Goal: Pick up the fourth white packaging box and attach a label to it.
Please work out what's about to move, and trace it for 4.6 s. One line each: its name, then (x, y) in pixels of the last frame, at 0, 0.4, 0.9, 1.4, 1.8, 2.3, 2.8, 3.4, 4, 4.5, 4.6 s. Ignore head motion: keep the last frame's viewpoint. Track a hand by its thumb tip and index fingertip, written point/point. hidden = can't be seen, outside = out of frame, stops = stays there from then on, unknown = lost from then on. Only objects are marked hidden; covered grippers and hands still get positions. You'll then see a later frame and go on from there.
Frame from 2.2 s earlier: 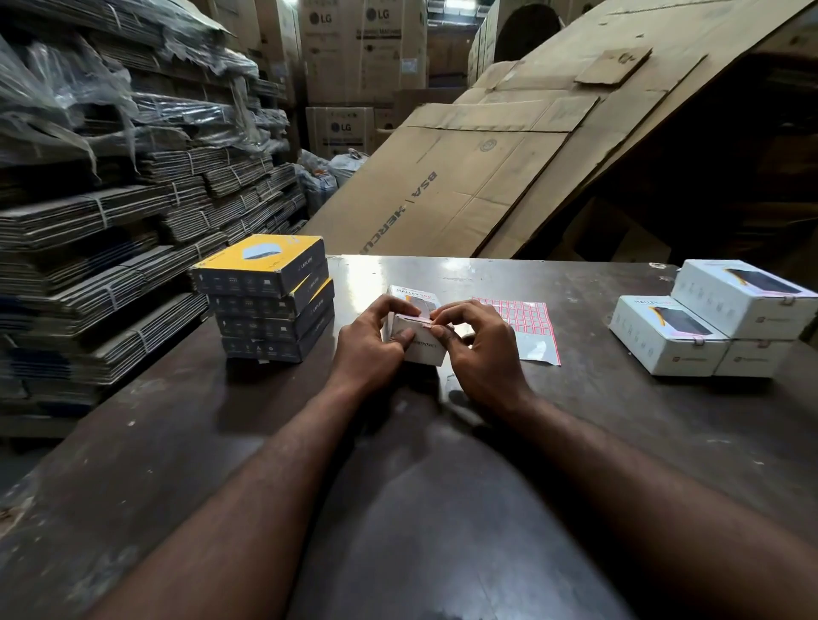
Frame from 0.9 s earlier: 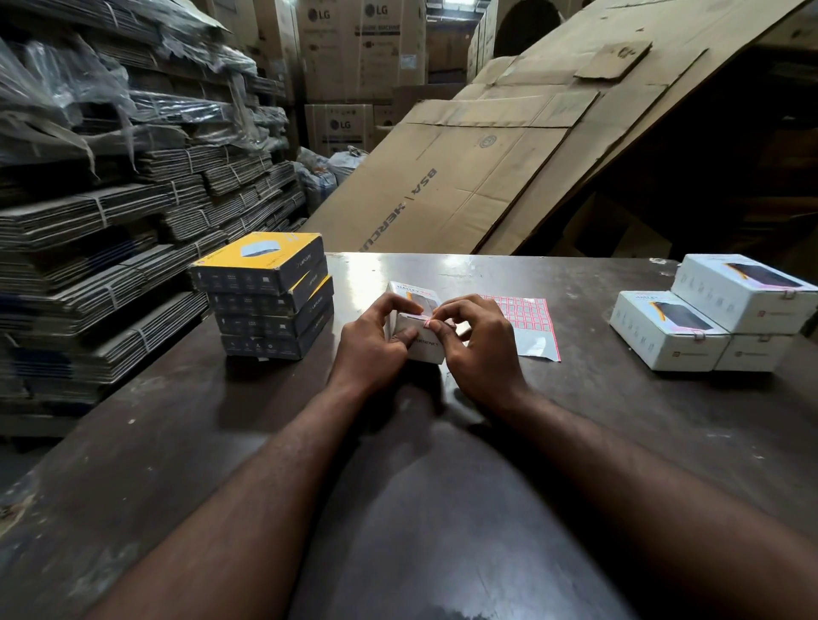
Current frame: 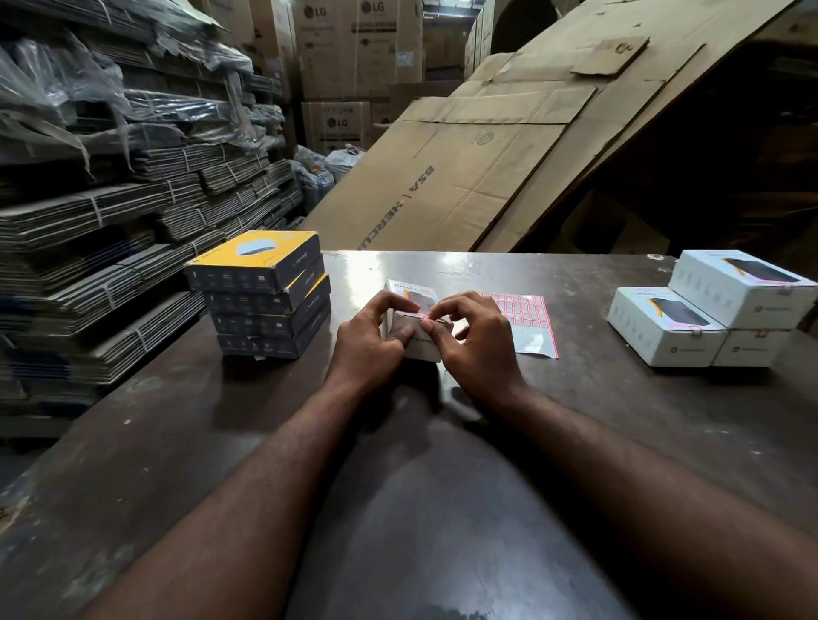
white product box: (413, 321) (414, 320) (415, 318) (421, 306) (430, 297) (431, 296) (420, 304) (421, 297) stops
left hand: (411, 323)/(416, 310) (409, 328)/(416, 313) (412, 330)/(420, 315) (415, 333)/(422, 313) (411, 335)/(431, 312) (409, 329)/(427, 305) (423, 304)/(411, 291) (404, 305)/(408, 299) (406, 308)/(394, 306) (406, 311)/(400, 301) (407, 312)/(401, 303)
right hand: (426, 322)/(430, 321) (425, 323)/(430, 318) (429, 324)/(432, 320) (434, 323)/(443, 319) (436, 327)/(458, 309) (436, 304)/(450, 307) (439, 298)/(441, 288) (424, 311)/(440, 288) (420, 335)/(430, 296) stops

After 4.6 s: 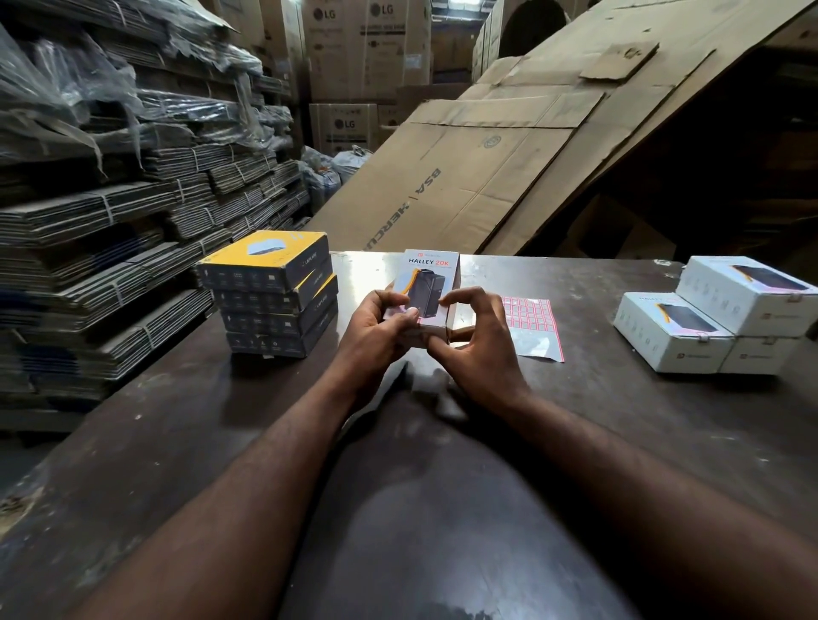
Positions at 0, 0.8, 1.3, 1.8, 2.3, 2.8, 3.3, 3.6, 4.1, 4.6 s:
white product box: (424, 295) (430, 301) (422, 298) (423, 301) (433, 313) (424, 330) (430, 323) (430, 326) (442, 332) (441, 333)
left hand: (414, 313)/(409, 304) (414, 328)/(425, 299) (412, 310)/(407, 298) (396, 298)/(381, 288) (406, 296)/(386, 284) (415, 295)/(407, 286) (414, 301)/(403, 274) (412, 297)/(407, 257) (430, 303)/(425, 282) (428, 304)/(427, 282)
right hand: (425, 337)/(439, 301) (433, 310)/(454, 290) (431, 336)/(437, 296) (435, 312)/(452, 305) (437, 313)/(438, 292) (432, 311)/(435, 302) (460, 301)/(448, 264) (458, 299)/(434, 273) (440, 277)/(439, 277) (444, 277)/(442, 279)

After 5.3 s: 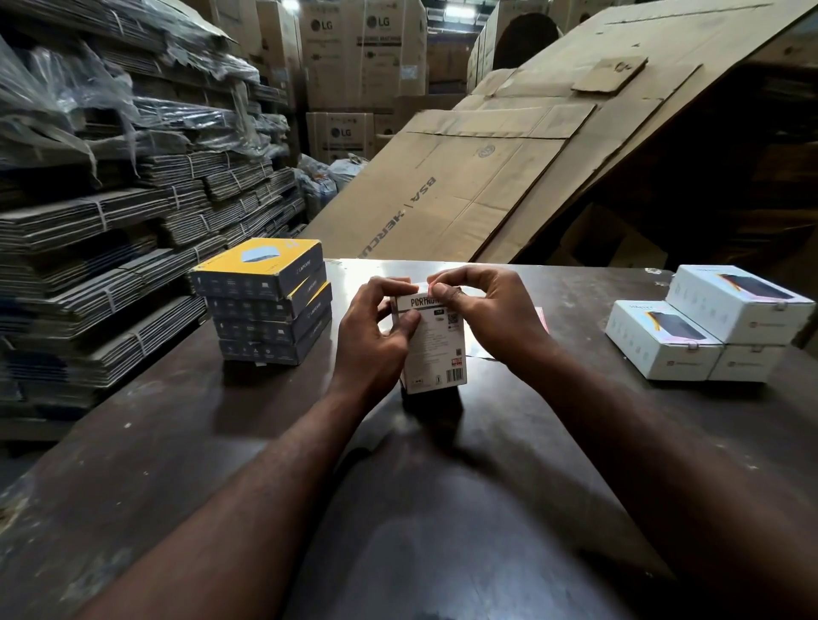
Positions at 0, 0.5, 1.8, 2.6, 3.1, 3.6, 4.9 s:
left hand: (414, 311)/(415, 291) (414, 312)/(415, 293) (415, 317)/(416, 297) (418, 316)/(418, 298) (419, 317)/(420, 300) (429, 326)/(427, 308) (406, 297)/(424, 289)
right hand: (433, 285)/(432, 286) (431, 284)/(428, 286) (433, 298)/(432, 289) (430, 298)/(446, 278) (431, 295)/(450, 282) (443, 298)/(436, 308) (425, 314)/(450, 292)

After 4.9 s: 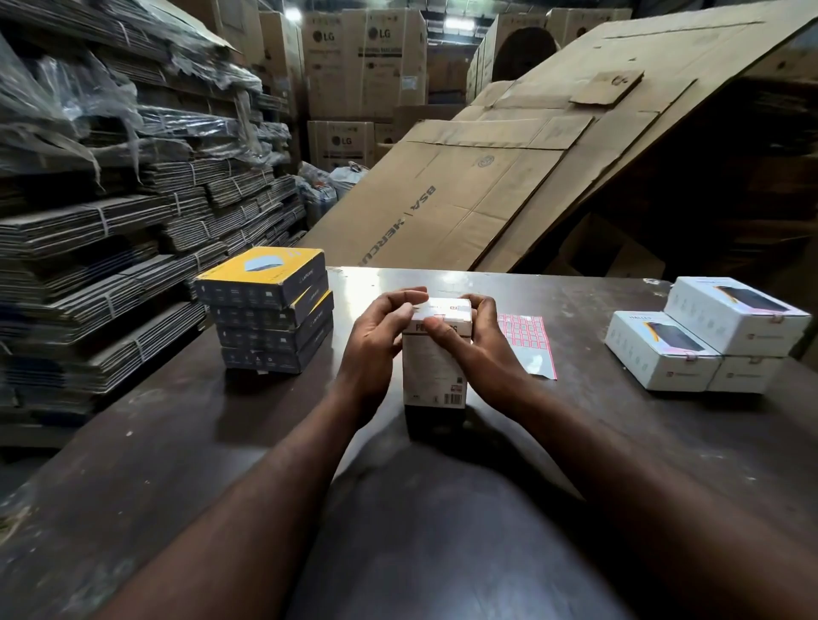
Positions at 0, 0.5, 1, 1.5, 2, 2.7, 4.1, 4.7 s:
white product box: (435, 354) (433, 355) (430, 359) (437, 357) (414, 342) (422, 322) (515, 341) (672, 313)
left hand: (409, 307)/(426, 299) (429, 312)/(423, 292) (408, 315)/(431, 291) (439, 313)/(436, 297) (384, 313)/(366, 303) (401, 314)/(405, 313) (492, 320)/(482, 336) (641, 293)/(628, 307)
right hand: (427, 324)/(452, 303) (426, 348)/(451, 301) (425, 316)/(442, 309) (448, 318)/(453, 305) (447, 320)/(439, 297) (442, 331)/(455, 310) (532, 324)/(534, 333) (687, 286)/(692, 289)

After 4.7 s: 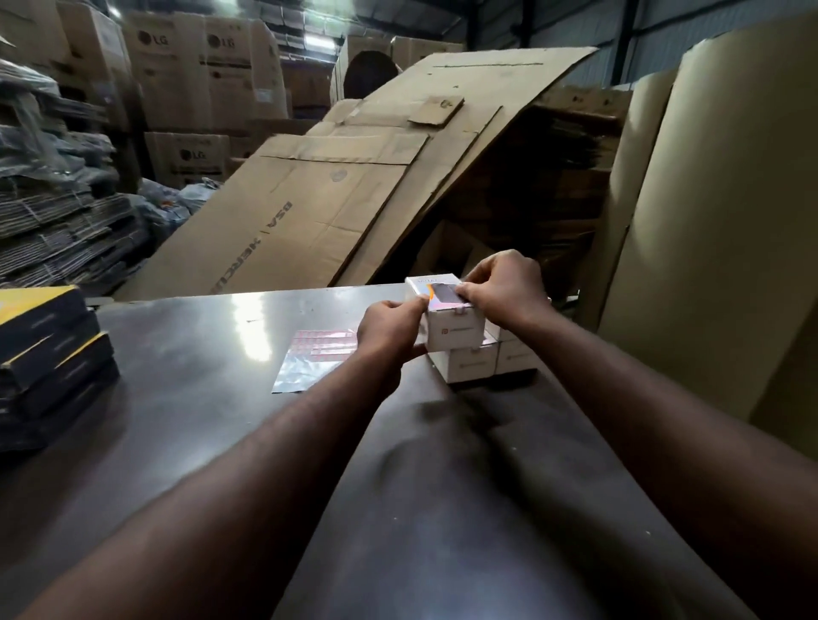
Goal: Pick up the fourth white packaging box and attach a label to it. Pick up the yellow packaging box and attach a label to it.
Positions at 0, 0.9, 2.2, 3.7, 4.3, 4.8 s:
white product box: (446, 312) (473, 316) (456, 313) stops
yellow and dark grey product box: (28, 317) hidden (40, 318) (222, 392) (252, 394) (255, 408)
left hand: (425, 296)/(421, 310) (450, 290)/(440, 302) outside (78, 355)/(52, 311) (147, 340)/(133, 313) (129, 357)/(128, 331)
right hand: (459, 286)/(464, 288) (482, 283)/(477, 286) (47, 380)/(68, 342) (143, 339)/(163, 313) (194, 332)/(186, 317) (169, 337)/(160, 327)

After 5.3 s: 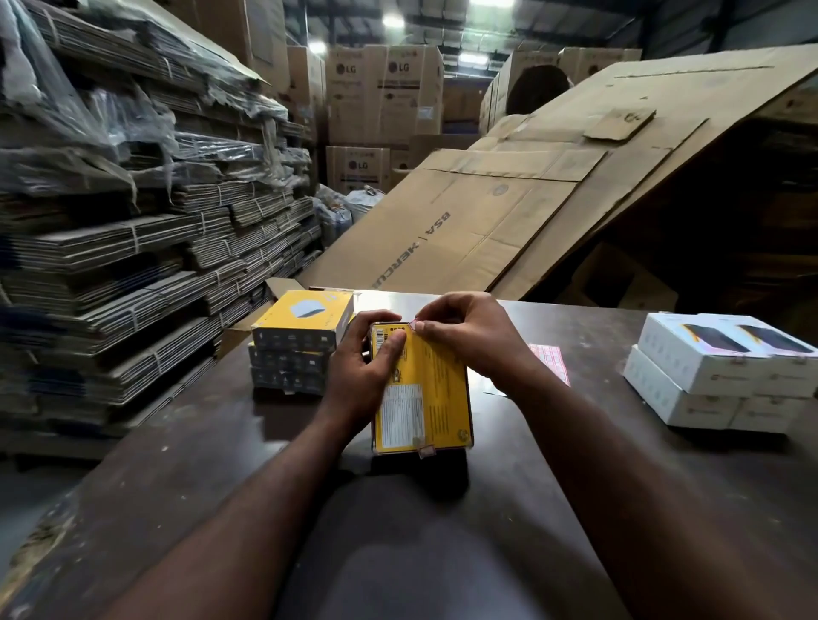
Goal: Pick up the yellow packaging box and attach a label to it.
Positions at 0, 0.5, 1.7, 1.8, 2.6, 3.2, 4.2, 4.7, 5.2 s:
yellow and dark grey product box: (421, 387) (427, 388) (425, 386) (425, 386) (426, 388) (432, 389) (431, 390) (435, 393) (445, 399)
left hand: (402, 329)/(400, 320) (410, 331)/(407, 318) (410, 327)/(410, 314) (410, 326)/(412, 314) (416, 328)/(418, 316) (422, 330)/(422, 315) (421, 331)/(422, 317) (427, 331)/(423, 323) (435, 338)/(436, 336)
right hand: (415, 317)/(417, 314) (431, 313)/(427, 313) (426, 318)/(431, 317) (427, 318)/(431, 316) (436, 318)/(436, 320) (438, 321)/(439, 320) (431, 327)/(439, 317) (433, 328)/(440, 322) (449, 335)/(454, 323)

